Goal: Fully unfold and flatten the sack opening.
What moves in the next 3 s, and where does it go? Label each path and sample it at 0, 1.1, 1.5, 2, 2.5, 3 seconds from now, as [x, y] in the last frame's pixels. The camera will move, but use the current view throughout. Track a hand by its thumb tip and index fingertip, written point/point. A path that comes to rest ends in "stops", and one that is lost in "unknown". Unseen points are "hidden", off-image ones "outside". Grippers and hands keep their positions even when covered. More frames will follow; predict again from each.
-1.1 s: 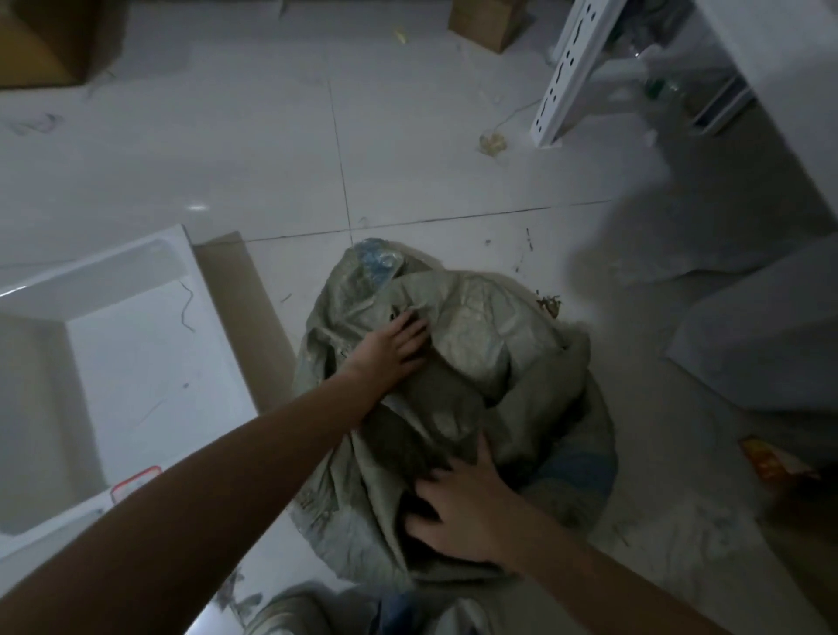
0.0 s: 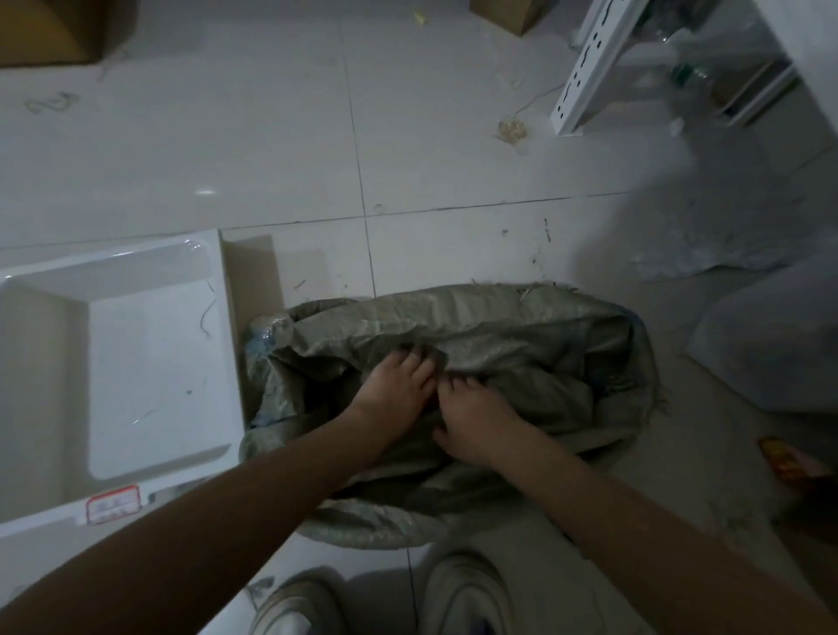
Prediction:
gray-green woven sack: [448, 403] [443, 387] [438, 378] [432, 369] [419, 382] [425, 391]
left hand: [419, 395]/[436, 359] [376, 441]/[374, 351] [413, 365]/[407, 340] [338, 391]/[383, 325] [405, 417]/[387, 346] [410, 426]/[397, 361]
right hand: [431, 424]/[442, 397] [517, 401]/[480, 315] [471, 375]/[469, 341] [507, 395]/[472, 328] [419, 457]/[394, 370] [408, 450]/[418, 361]

